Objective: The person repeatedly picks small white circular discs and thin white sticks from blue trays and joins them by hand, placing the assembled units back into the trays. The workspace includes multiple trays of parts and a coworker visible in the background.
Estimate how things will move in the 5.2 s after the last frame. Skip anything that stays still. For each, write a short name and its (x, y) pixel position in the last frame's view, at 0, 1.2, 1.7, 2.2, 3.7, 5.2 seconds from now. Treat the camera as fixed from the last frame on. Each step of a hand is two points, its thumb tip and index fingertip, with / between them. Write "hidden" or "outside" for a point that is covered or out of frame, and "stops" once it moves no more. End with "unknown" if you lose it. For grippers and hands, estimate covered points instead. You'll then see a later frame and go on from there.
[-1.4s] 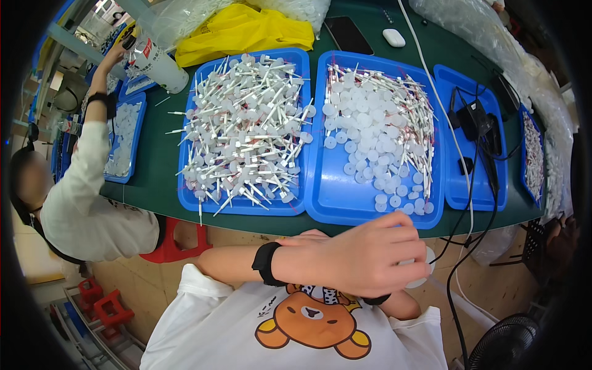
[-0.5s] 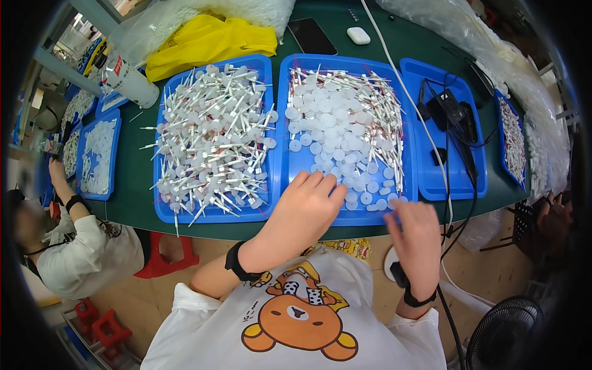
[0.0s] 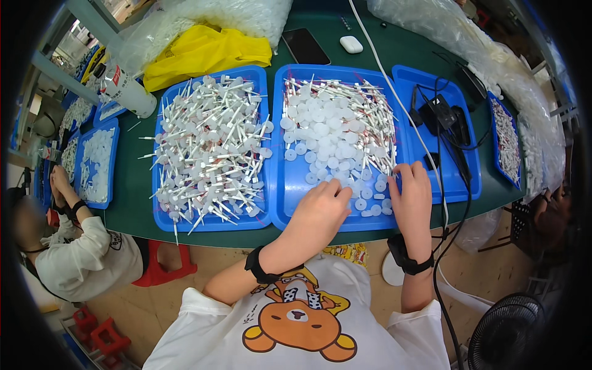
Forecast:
left hand: (346, 211)/(343, 202) (383, 299)/(397, 251) (390, 302)/(395, 265) (401, 296)/(394, 262) (374, 293)/(388, 251) (314, 214)/(323, 207)
right hand: (392, 181)/(398, 174) (353, 181)/(358, 180) (363, 163)/(359, 191) (299, 196)/(332, 218) (320, 246)/(325, 240) (319, 240)/(317, 228)

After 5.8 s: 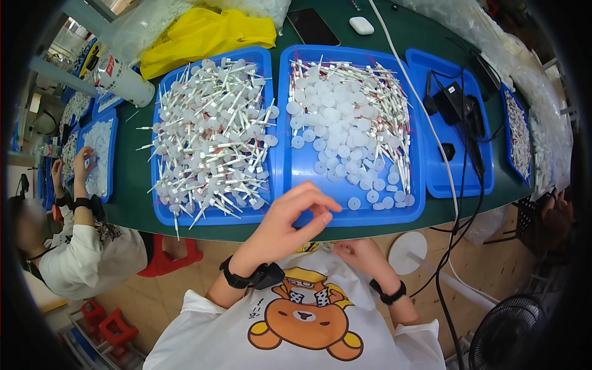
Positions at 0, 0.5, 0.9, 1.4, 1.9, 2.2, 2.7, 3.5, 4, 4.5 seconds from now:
small white disc: hidden (334, 224) (316, 206) (314, 199) (315, 191) (317, 198) (314, 194) (320, 203) (319, 201) (319, 211)
thin white stick with red wire: hidden hidden hidden hidden (384, 191) (363, 201) (358, 207) (356, 208) (356, 213) (357, 221)
left hand: (327, 218)/(337, 209) (332, 233)/(341, 216) (316, 211)/(322, 195) (307, 202)/(320, 188) (311, 199)/(317, 177) (312, 209)/(317, 183) (311, 200)/(316, 179) (318, 216)/(323, 189) (317, 215)/(321, 190) (318, 222)/(324, 198)
right hand: (335, 252)/(335, 245) (346, 229)/(348, 217) (382, 181)/(384, 161) (386, 163)/(390, 155) (388, 202)/(389, 185) (377, 220)/(371, 201) (370, 223)/(364, 205) (371, 224)/(365, 204) (370, 230)/(363, 210) (368, 230)/(364, 213)

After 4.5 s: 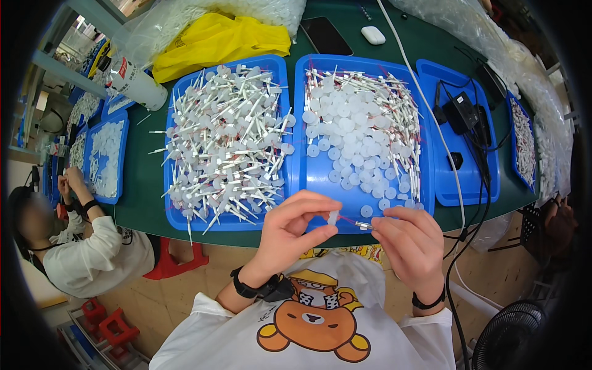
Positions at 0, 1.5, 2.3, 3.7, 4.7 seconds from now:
small white disc: (333, 218) (337, 253) hidden hidden hidden
thin white stick with red wire: (369, 228) (350, 254) hidden hidden hidden
small white disc: (366, 211) (366, 211) (366, 211) (353, 200) (344, 202)
left hand: (331, 229)/(338, 206) (335, 260)/(336, 243) (227, 194)/(212, 171) (343, 203)/(346, 189) (336, 199)/(352, 192)
right hand: (380, 237)/(377, 220) (354, 249)/(352, 270) (393, 219)/(396, 195) (387, 237)/(386, 213) (381, 239)/(375, 222)

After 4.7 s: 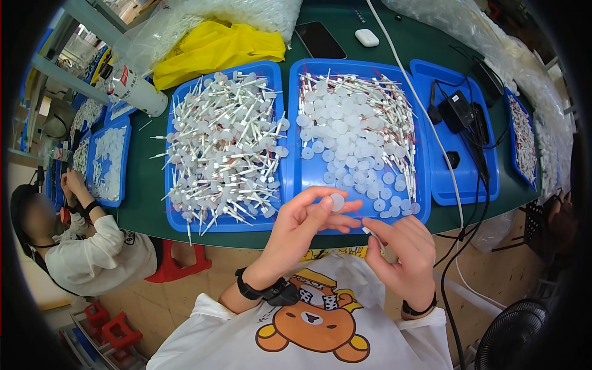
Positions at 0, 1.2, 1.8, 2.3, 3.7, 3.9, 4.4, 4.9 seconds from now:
small white disc: (336, 202) (347, 225) (348, 242) (339, 249) hidden hidden hidden hidden
thin white stick with red wire: (374, 237) (363, 231) (363, 246) (352, 250) hidden hidden hidden hidden
small white disc: hidden hidden hidden hidden hidden hidden (340, 207) (335, 220)
thin white stick with red wire: hidden hidden hidden hidden hidden hidden (412, 189) (388, 247)
left hand: (329, 199)/(345, 193) (343, 238)/(351, 213) (343, 258)/(349, 231) (335, 264)/(340, 241) (356, 202)/(366, 186) (353, 201)/(359, 190) (343, 210)/(348, 201) (332, 234)/(332, 205)
right hand: (375, 239)/(367, 222) (363, 241)/(363, 229) (364, 252)/(358, 246) (352, 260)/(347, 249) (415, 213)/(417, 212) (413, 198)/(420, 193) (411, 200)/(417, 186) (393, 249)/(388, 239)

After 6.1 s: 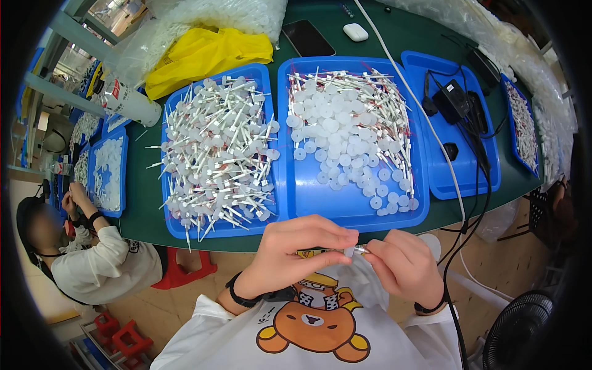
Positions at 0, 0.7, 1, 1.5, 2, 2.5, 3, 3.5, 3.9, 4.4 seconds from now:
small white disc: (350, 251) (342, 253) (298, 230) hidden hidden hidden hidden hidden hidden hidden
thin white stick with red wire: (364, 251) (354, 252) (324, 222) hidden hidden hidden hidden hidden hidden hidden
small white disc: hidden hidden hidden hidden hidden (339, 203) (291, 200) (309, 213) (314, 210) (318, 216)
thin white stick with red wire: hidden hidden hidden hidden hidden (416, 173) (390, 217) (371, 217) (372, 209) (350, 223)
left hand: (342, 260)/(351, 241) (335, 261)/(342, 244) (295, 237)/(289, 217) (260, 196)/(249, 175) (369, 208)/(375, 196) (337, 212)/(337, 197) (283, 213)/(289, 188) (299, 226)/(306, 201) (306, 222)/(313, 200) (312, 231)/(318, 202)
right hand: (364, 257)/(369, 247) (357, 252)/(350, 254) (354, 238)/(353, 213) (403, 205)/(406, 195) (401, 180)/(403, 162) (413, 186)/(419, 176) (372, 225)/(381, 211) (354, 221)/(363, 208) (353, 217)/(360, 200) (335, 227)/(342, 216)

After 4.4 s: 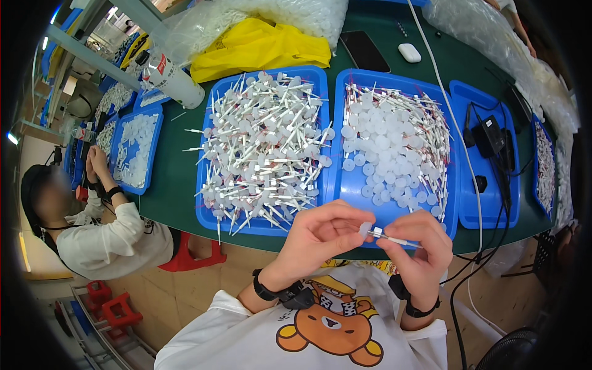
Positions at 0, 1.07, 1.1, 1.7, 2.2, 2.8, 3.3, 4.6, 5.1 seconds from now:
small white disc: (365, 228) (239, 189) (224, 180) hidden hidden hidden hidden hidden hidden
thin white stick with red wire: (393, 239) (255, 190) (239, 180) hidden hidden hidden hidden hidden hidden
small white disc: hidden hidden hidden hidden (376, 207) (357, 221) (361, 218) (373, 254) (296, 211)
thin white stick with red wire: hidden hidden hidden hidden (433, 185) (408, 252) (394, 245) (386, 255) (311, 209)
left hand: (357, 242)/(367, 215) (268, 211)/(261, 191) (249, 200)/(238, 181) (371, 206)/(382, 186) (375, 215)/(372, 203) (355, 224)/(343, 219) (350, 211)/(352, 218) (369, 267)/(373, 244) (299, 230)/(299, 204)
right hand: (377, 241)/(389, 231) (383, 238)/(385, 216) (394, 233)/(397, 212) (435, 197)/(440, 184) (433, 189)/(439, 188) (410, 260)/(412, 246) (397, 254)/(399, 241) (385, 260)/(389, 250) (392, 241)/(397, 224)

